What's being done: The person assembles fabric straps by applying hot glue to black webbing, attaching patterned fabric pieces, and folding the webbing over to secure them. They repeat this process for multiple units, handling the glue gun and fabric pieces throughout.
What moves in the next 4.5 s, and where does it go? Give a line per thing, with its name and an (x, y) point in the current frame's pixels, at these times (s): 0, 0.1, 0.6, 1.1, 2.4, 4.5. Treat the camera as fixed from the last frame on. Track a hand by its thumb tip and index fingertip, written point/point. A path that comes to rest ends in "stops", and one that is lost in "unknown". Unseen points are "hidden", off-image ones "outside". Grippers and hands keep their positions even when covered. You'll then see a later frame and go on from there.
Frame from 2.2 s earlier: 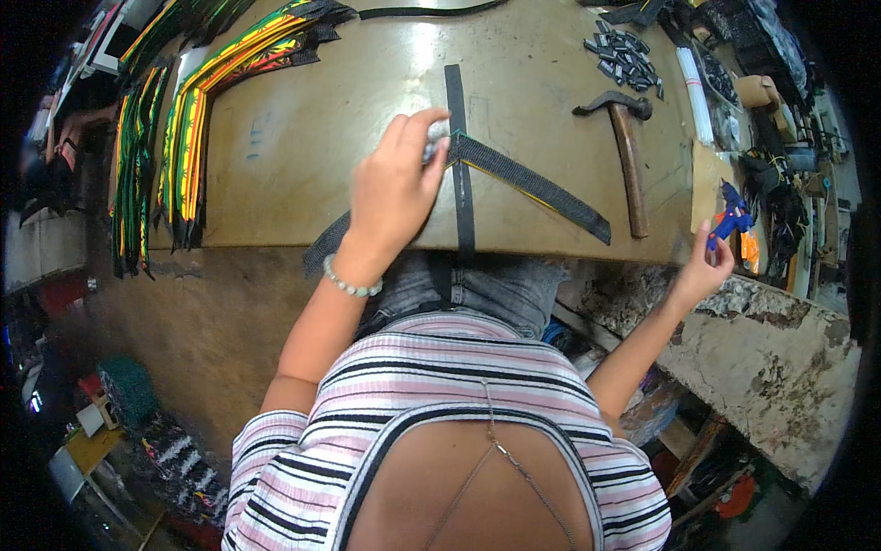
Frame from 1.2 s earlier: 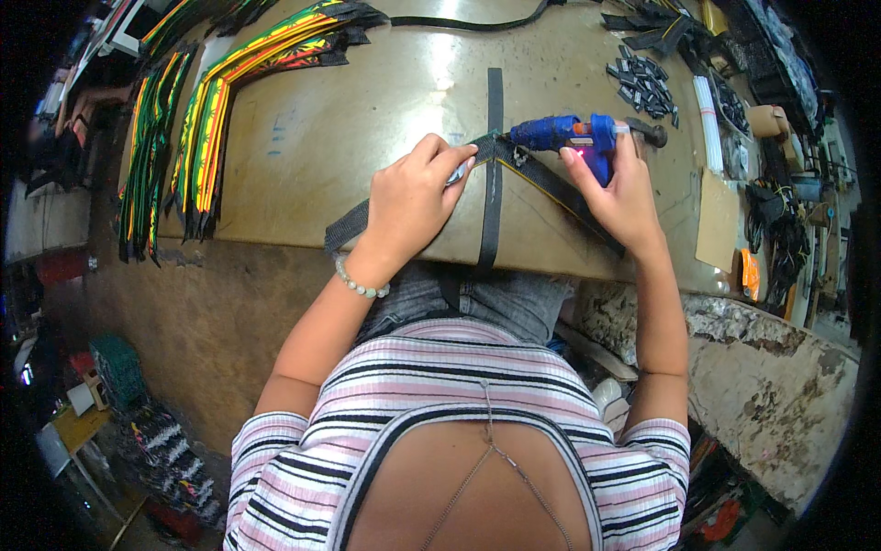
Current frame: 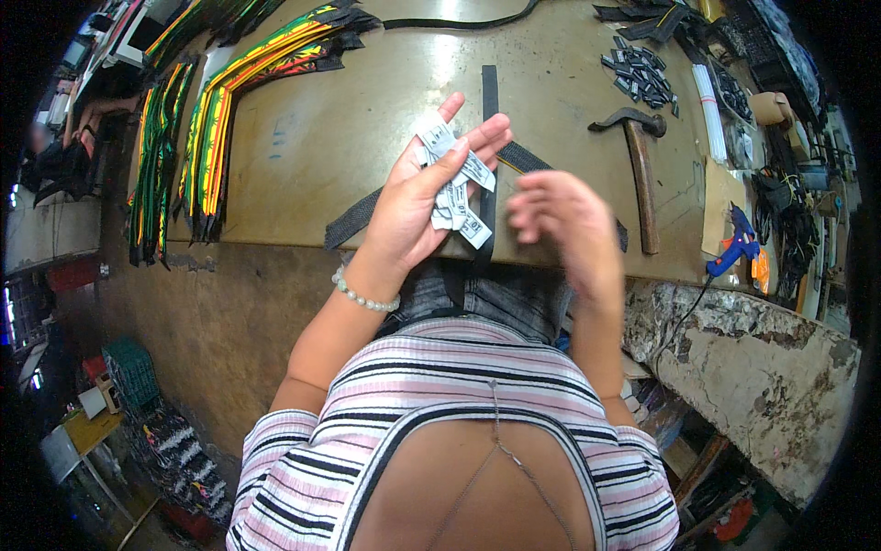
bunch of white labels: (453, 193) (452, 195) (440, 205) (448, 204) (450, 193) (449, 193)
single white label: hidden hidden (513, 173) (511, 200) (513, 193) (486, 181)
V-shaped patterned strap with black backing: (507, 150) (507, 150) (507, 150) (507, 150) (507, 150) (483, 169)
black webbing strip: (490, 158) (490, 158) (490, 158) (490, 158) (490, 158) (485, 190)
left hand: (457, 142)/(455, 99) (461, 147)/(457, 102) (442, 140)/(473, 140) (491, 197)/(489, 204) (502, 197)/(500, 194) (464, 198)/(462, 185)
right hand: (559, 187)/(530, 181) (489, 177)/(478, 169) (532, 186)/(525, 168) (535, 198)/(519, 173) (519, 203)/(514, 189) (488, 184)/(506, 198)

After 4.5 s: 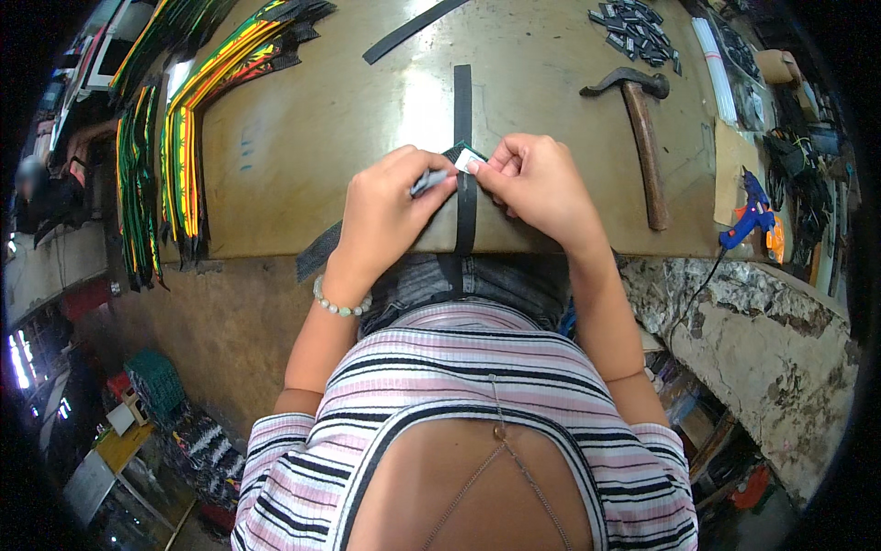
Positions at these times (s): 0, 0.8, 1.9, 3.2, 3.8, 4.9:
bunch of white labels: (429, 180) (430, 165) (464, 175) (437, 168) (382, 231) (358, 189)
V-shaped patterned strap with black backing: (464, 150) (463, 148) (471, 163) (466, 173) outside hidden
black webbing strip: (465, 176) (465, 170) (463, 99) (463, 97) hidden hidden
black webbing strip: (420, 22) (420, 22) (420, 22) (420, 22) (420, 22) (479, 1)
left hand: (446, 183)/(443, 171) (452, 170)/(443, 152) (464, 181)/(470, 141) (445, 172)/(431, 158) (358, 160)/(397, 154) (385, 157)/(385, 132)
right hand: (472, 165)/(495, 178) (478, 169)/(501, 176) (604, 77)/(628, 60) (525, 186)/(539, 158) outside (398, 82)/(398, 67)

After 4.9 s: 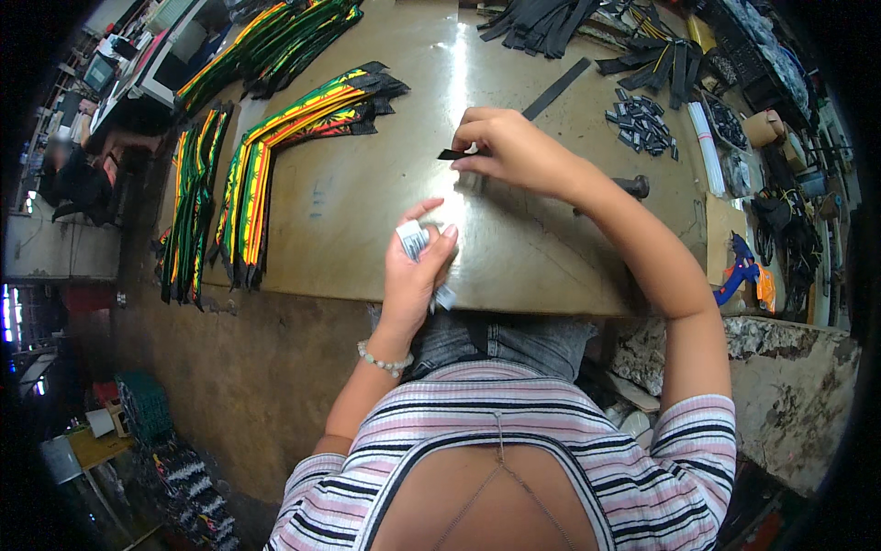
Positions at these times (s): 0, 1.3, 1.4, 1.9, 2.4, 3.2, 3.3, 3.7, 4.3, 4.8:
blue hot glue gun: (742, 267) (742, 267) (743, 268) (612, 199) (554, 191) (749, 226) (750, 237) (747, 238) (738, 241) (738, 241)
bunch of white labels: (420, 251) (463, 276) (464, 275) (463, 278) (467, 279) (341, 217) (251, 176) (221, 161) (446, 175) (450, 188)
black webbing strip: (533, 110) (493, 185) (493, 187) (493, 192) (494, 193) (490, 183) stops
V-shaped patterned strap with black backing: hidden hidden hidden hidden hidden hidden hidden (241, 132) (501, 175) (493, 194)
left hand: (448, 227)/(446, 207) (484, 286)/(484, 247) (485, 286)/(485, 247) (486, 287)/(486, 248) (485, 288)/(488, 249) (369, 205)/(359, 186) (272, 162)/(265, 158) (244, 142)/(224, 151) (485, 184)/(457, 173) (473, 197)/(455, 196)
right hand: (460, 166)/(461, 154) (722, 257)/(724, 265) (734, 270)/(742, 287) (628, 209)/(640, 196) (551, 200)/(572, 191) (739, 217)/(748, 232) (740, 238)/(750, 252) (714, 225)/(721, 220) (517, 189)/(518, 170) (508, 201)/(507, 186)

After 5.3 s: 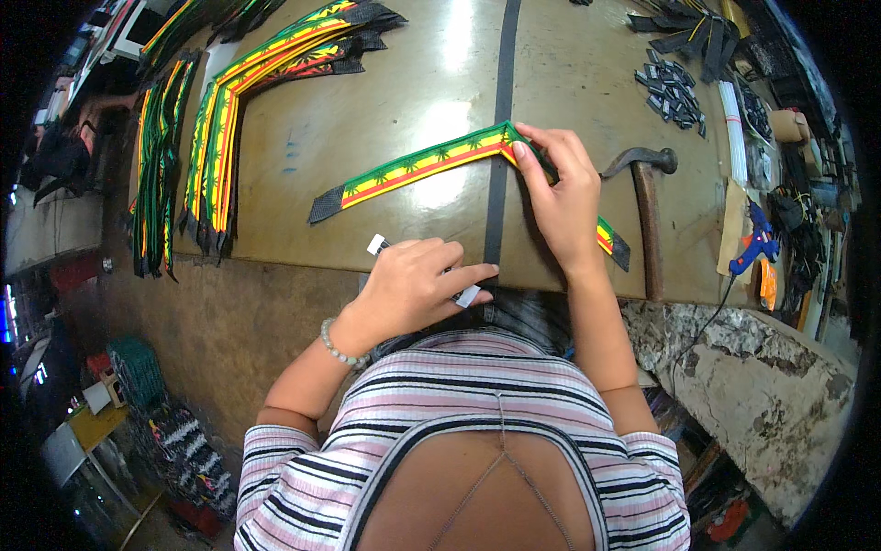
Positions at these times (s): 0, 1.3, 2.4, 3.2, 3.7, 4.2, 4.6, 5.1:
blue hot glue gun: (758, 240) (758, 240) (588, 120) (574, 167) (762, 248) (758, 260) stops
bunch of white labels: (427, 273) (472, 175) (469, 177) (469, 176) (462, 189) (460, 210) stops
black webbing strip: (501, 152) (502, 124) (513, 148) stops
V-shaped patterned strap with black backing: (505, 138) (502, 141) (502, 142) (501, 143) (500, 153) (499, 172) stops
left hand: (487, 293)/(491, 270) (472, 179)/(484, 146) (478, 173)/(479, 141) (480, 170)/(477, 140) (474, 181)/(473, 153) (473, 198)/(473, 170) stops
right hand: (522, 150)/(523, 130) (507, 172)/(508, 145) (586, 133)/(605, 108) (566, 183)/(591, 143) (762, 239)/(762, 256) (644, 72)/(641, 59) (677, 77)/(677, 68) (667, 124)/(669, 120)

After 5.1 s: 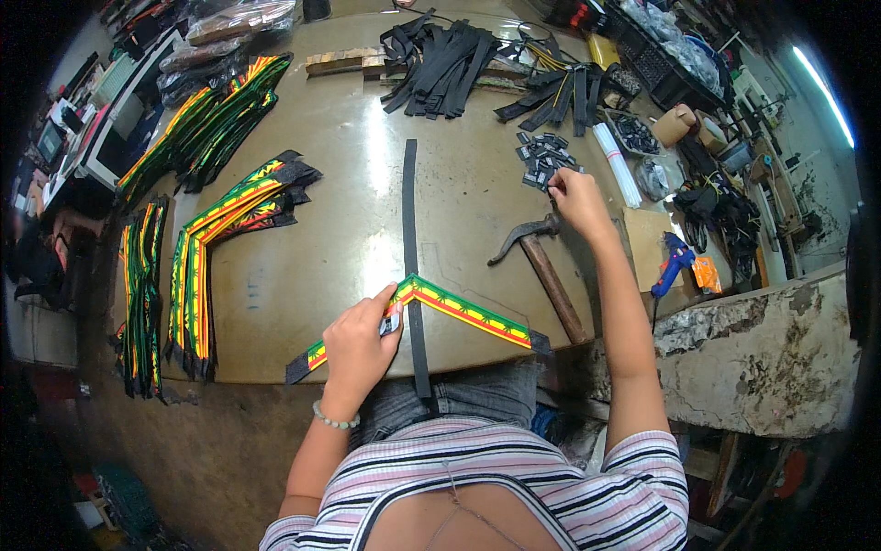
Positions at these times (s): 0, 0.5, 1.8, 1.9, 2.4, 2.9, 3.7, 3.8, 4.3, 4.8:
bunch of white labels: (390, 322) (392, 322) (422, 359) (419, 335) (408, 320) (395, 316) (395, 308) (399, 314) (403, 313) (393, 325)
black webbing strip: (410, 262) (410, 262) (408, 281) (411, 283) (413, 280) (416, 283) (414, 263) stops
V-shaped patterned strap with black backing: (413, 287) (414, 287) (424, 298) (425, 296) (425, 294) (421, 294) stops
left hand: (397, 314)/(394, 287) (397, 312)/(393, 289) (420, 356)/(426, 329) (417, 335)/(417, 315) (421, 318)/(415, 307) (415, 314)/(411, 300) (424, 310)/(408, 289) (425, 310)/(416, 286) (422, 308)/(419, 285) (406, 314)/(404, 298)
right hand: (553, 190)/(554, 186) (567, 166)/(569, 158) (435, 302)/(438, 290) (437, 302)/(438, 290) (436, 302)/(438, 291) (433, 303)/(434, 291) (416, 270)/(427, 264) (419, 266)/(441, 265) (462, 315)/(436, 300) (542, 262)/(557, 254)

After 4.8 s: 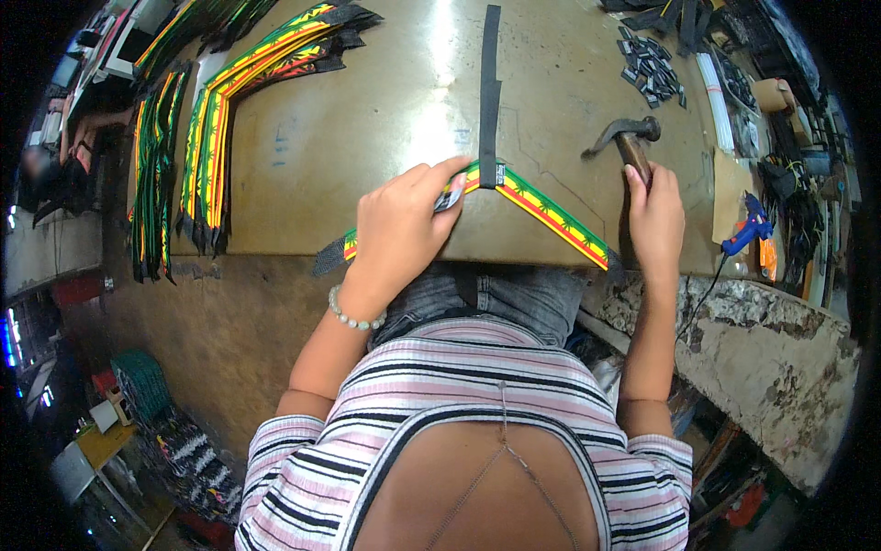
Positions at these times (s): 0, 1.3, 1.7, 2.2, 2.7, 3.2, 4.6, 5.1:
blue hot glue gun: (752, 226) (752, 226) (752, 226) (752, 226) (752, 226) (752, 224) (612, 192) (749, 207)
wooden-handled hammer: (636, 163) (652, 153) stops
bunch of white labels: (449, 197) (483, 196) (472, 182) (467, 168) (480, 179) (464, 168) (468, 200) (463, 222)
black webbing strip: (489, 116) (523, 90) (516, 122) (490, 176) (496, 178) (495, 189) (503, 187) (506, 180)
V-shaped patterned strap with black backing: (489, 174) (495, 119) (511, 190) (492, 158) (500, 168) (493, 166) (504, 158) (512, 162)
left hand: (468, 186)/(468, 166) (499, 166)/(493, 167) (497, 182)/(488, 174) (475, 170)/(462, 156) (473, 182)/(489, 154) (469, 164)/(471, 138) (480, 183)/(483, 167) (458, 155)/(503, 146)
right hand: (629, 169)/(645, 166) (503, 125)/(499, 138) (506, 162)/(490, 141) (500, 159)/(486, 127) (509, 221)/(500, 203) (749, 228)/(756, 251) (624, 215)/(623, 192) (713, 199)/(706, 190)

